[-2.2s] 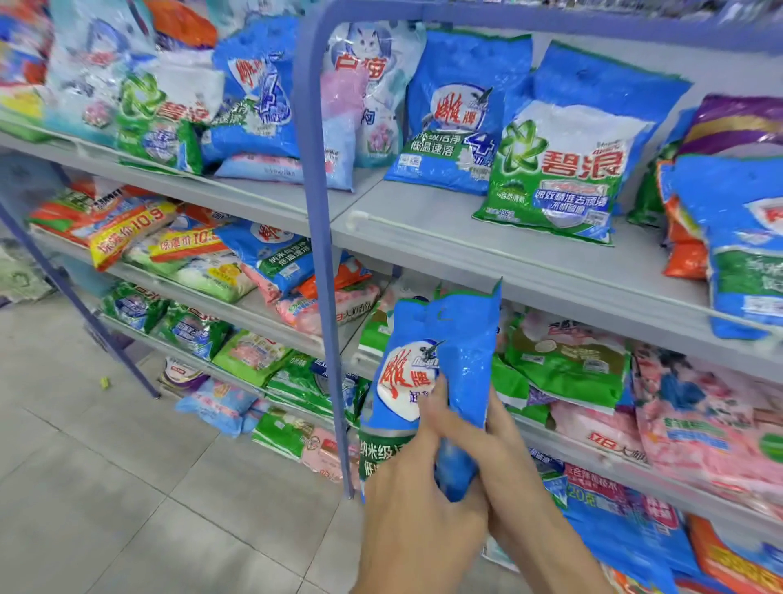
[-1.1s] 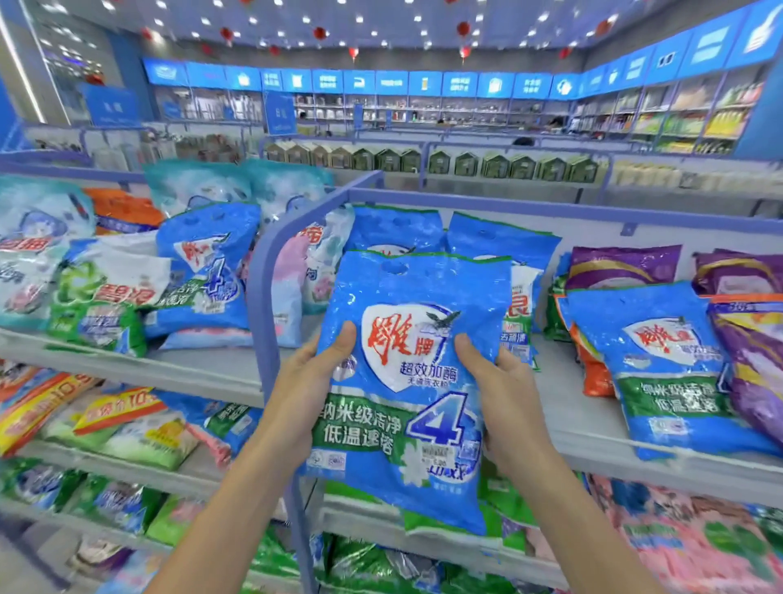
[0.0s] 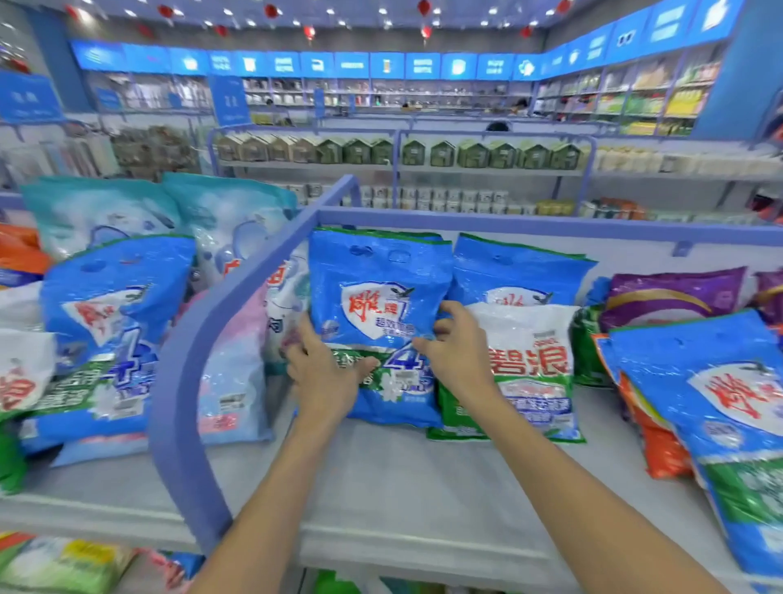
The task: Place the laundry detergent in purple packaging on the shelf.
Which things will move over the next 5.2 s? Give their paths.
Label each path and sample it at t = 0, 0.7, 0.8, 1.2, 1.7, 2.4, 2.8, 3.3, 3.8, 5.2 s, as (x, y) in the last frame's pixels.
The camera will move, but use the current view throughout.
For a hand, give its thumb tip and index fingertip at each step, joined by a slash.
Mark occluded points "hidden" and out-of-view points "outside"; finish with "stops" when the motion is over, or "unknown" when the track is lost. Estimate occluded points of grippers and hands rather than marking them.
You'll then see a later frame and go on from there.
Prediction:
green and white Ariel detergent bag: (520, 371) (514, 374) (521, 378) (566, 424) (543, 422) (581, 455) (508, 413) (378, 415) (437, 410) (555, 439)
blue Diao detergent bag: (722, 423) (722, 423) (722, 423) (722, 423) (722, 423) (746, 450) (713, 389) (510, 355) (525, 325) (518, 308)
orange Tide detergent bag: (648, 429) (648, 429) (648, 429) (648, 429) (648, 429) (648, 429) (648, 429) (648, 429) (648, 429) outside
left hand: (380, 364)/(305, 317) (481, 412)/(440, 368) (490, 415)/(443, 368) (548, 439)/(495, 404) (548, 458)/(516, 413) (571, 456)/(518, 420) (470, 394)/(450, 382) (358, 398)/(329, 386) (415, 397)/(394, 384) (538, 404)/(494, 416)
right hand: (415, 344)/(430, 313) (533, 402)/(551, 386) (545, 404)/(556, 392) (597, 444)/(595, 425) (729, 434)/(752, 416) outside/(776, 445) outside (553, 351)/(555, 343) (537, 342)/(552, 331) outside

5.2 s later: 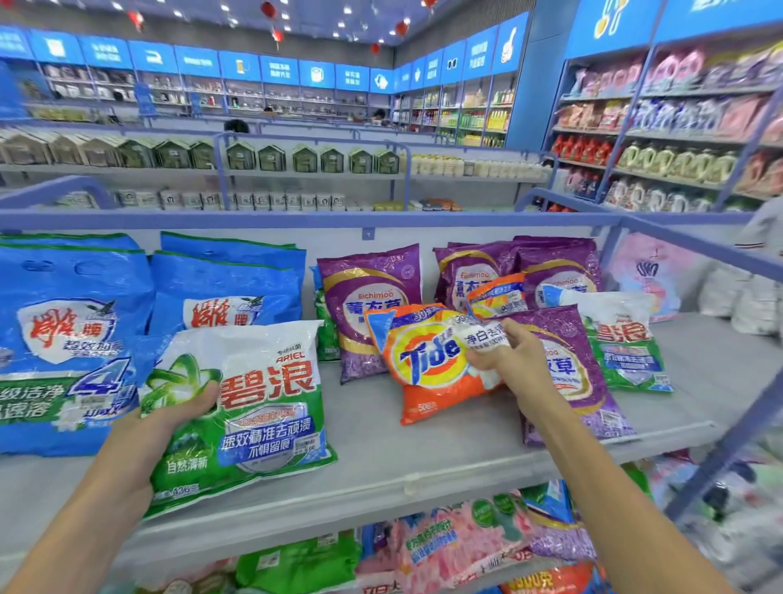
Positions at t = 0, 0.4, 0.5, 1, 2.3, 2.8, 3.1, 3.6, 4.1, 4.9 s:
green and white Ariel detergent bag: (239, 414) (246, 410) (250, 412) (254, 411) (235, 404) (318, 363) (283, 379) (251, 396) (295, 374) (376, 316)
orange Tide detergent bag: (438, 359) (467, 364) (472, 365) (489, 370) (419, 403) (488, 395) stops
purple lavender detergent bag: (367, 306) (367, 306) (367, 306) (367, 306) (367, 306) (367, 306) (367, 306) (350, 313) (454, 246) (581, 304)
left hand: (219, 386)/(204, 406) (231, 385)/(219, 401) (231, 384)/(219, 398) (237, 395)/(218, 398) (208, 379)/(204, 386) (293, 337)/(279, 349) (261, 351)/(234, 363) (222, 373)/(208, 383) (270, 351)/(256, 362) (359, 304)/(344, 322)
right hand: (465, 362)/(477, 346) (499, 366)/(509, 346) unknown

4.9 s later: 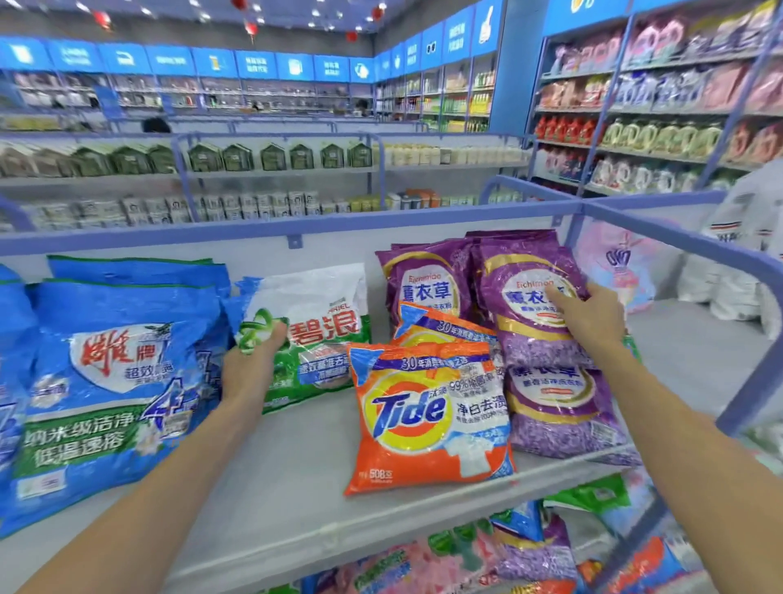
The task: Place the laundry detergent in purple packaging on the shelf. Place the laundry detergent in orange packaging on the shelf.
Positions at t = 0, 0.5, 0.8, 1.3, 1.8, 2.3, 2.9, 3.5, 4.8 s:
green and white Ariel detergent bag: (306, 333) (306, 302) stops
orange Tide detergent bag: (431, 416) (431, 416) (424, 416) (454, 420) (374, 354) (356, 371) (230, 398) hidden hidden
orange Tide detergent bag: (443, 328) (443, 328) (425, 333) (401, 328) (240, 406) (221, 430) outside hidden hidden
left hand: (286, 320)/(275, 341) (375, 362)/(368, 378) (382, 331)/(389, 365) (400, 371)/(401, 367) (289, 377)/(297, 377) (304, 389)/(308, 385) outside unknown
right hand: (547, 288)/(560, 294) (464, 371)/(502, 406) (446, 411)/(503, 427) (504, 400)/(513, 394) (394, 364)/(408, 351) (362, 401)/(359, 376) (191, 448)/(204, 416) unknown

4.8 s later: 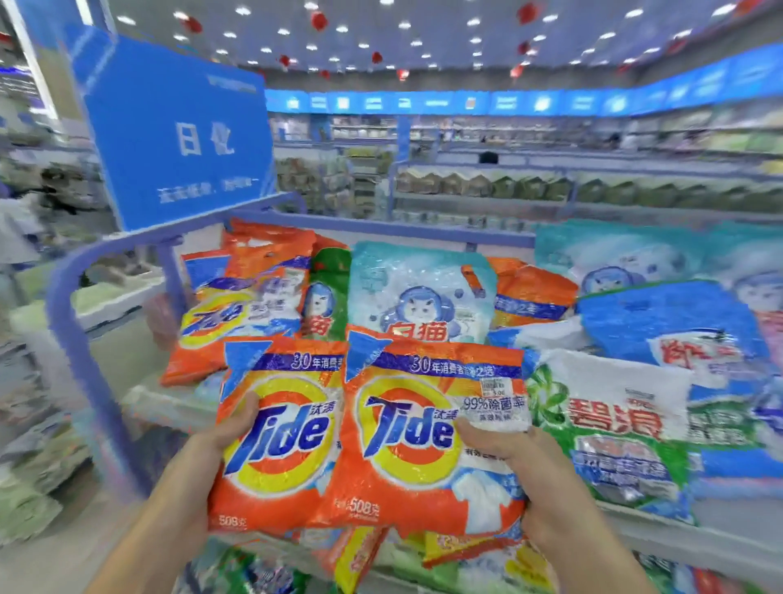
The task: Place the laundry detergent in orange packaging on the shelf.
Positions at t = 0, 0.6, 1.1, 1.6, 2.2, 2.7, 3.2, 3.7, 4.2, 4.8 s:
orange Tide detergent bag: (428, 435) (351, 282) (351, 291) (383, 286) (366, 287) (372, 286) (376, 294) stops
orange Tide detergent bag: (279, 435) (255, 285) (251, 283) (299, 288) (293, 281) (297, 278) (301, 287) stops
green and white Ariel detergent bag: (612, 429) (612, 429) (612, 429) (612, 429) (612, 429) (612, 429) (612, 429) (612, 429) (617, 430) (711, 450)
green and white Ariel detergent bag: (544, 337) (544, 337) (544, 337) (544, 337) (544, 337) (544, 337) (544, 337) (544, 337) (536, 357) (540, 360)
left hand: (262, 402)/(283, 412) (226, 265)/(234, 274) (220, 271)/(223, 282) (296, 281)/(269, 269) (346, 325)/(328, 278) (348, 319)/(342, 283) (404, 395)/(394, 352) (521, 400)/(511, 397) (537, 412)/(543, 398) (513, 336)/(495, 303)
right hand: (453, 438)/(447, 418) (351, 282)/(366, 279) (358, 285)/(370, 291) (397, 269)/(404, 276) (368, 297)/(383, 268) (364, 321)/(380, 289) (485, 411)/(507, 380) (642, 480)/(710, 486) (651, 473)/(673, 482) (769, 513)/(729, 471)

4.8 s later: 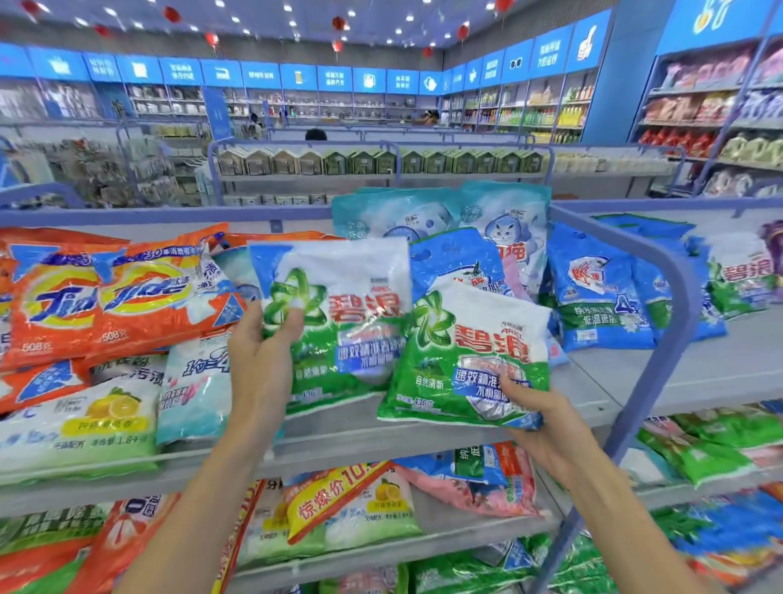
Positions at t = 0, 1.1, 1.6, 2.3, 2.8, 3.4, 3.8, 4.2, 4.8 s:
green and white Ariel detergent bag: (471, 358) outside outside outside outside outside outside outside outside
green and white Ariel detergent bag: (333, 321) outside outside (742, 283) (738, 251) stops
left hand: (299, 305)/(278, 277) outside outside (749, 276)/(741, 273) outside/(778, 287) (764, 255)/(763, 254) outside/(753, 299) outside/(735, 289) outside
right hand: (497, 390)/(481, 369) outside outside outside outside outside outside outside outside

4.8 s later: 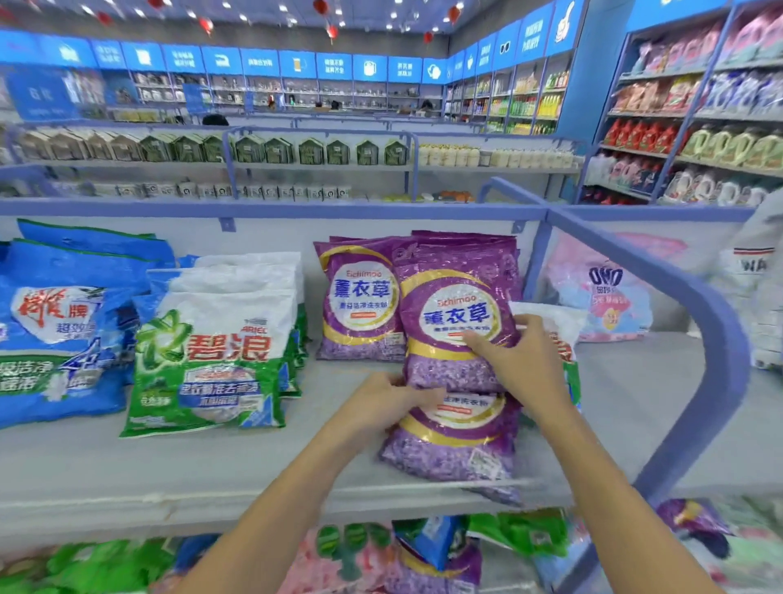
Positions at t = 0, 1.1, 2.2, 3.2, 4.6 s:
purple lavender detergent bag: (455, 318) (491, 328) (361, 327) (350, 332) (350, 332)
purple lavender detergent bag: (453, 438) (372, 315) (365, 246) hidden hidden
green and white Ariel detergent bag: (557, 349) (557, 349) (520, 364) (481, 357) (195, 370)
left hand: (450, 400)/(437, 395) (343, 278)/(339, 288) (375, 372)/(325, 325) (419, 342)/(426, 333) (173, 441)/(153, 377)
right hand: (465, 336)/(506, 326) (523, 299)/(512, 302) (449, 348)/(469, 328) (506, 385)/(501, 375) (222, 429)/(252, 386)

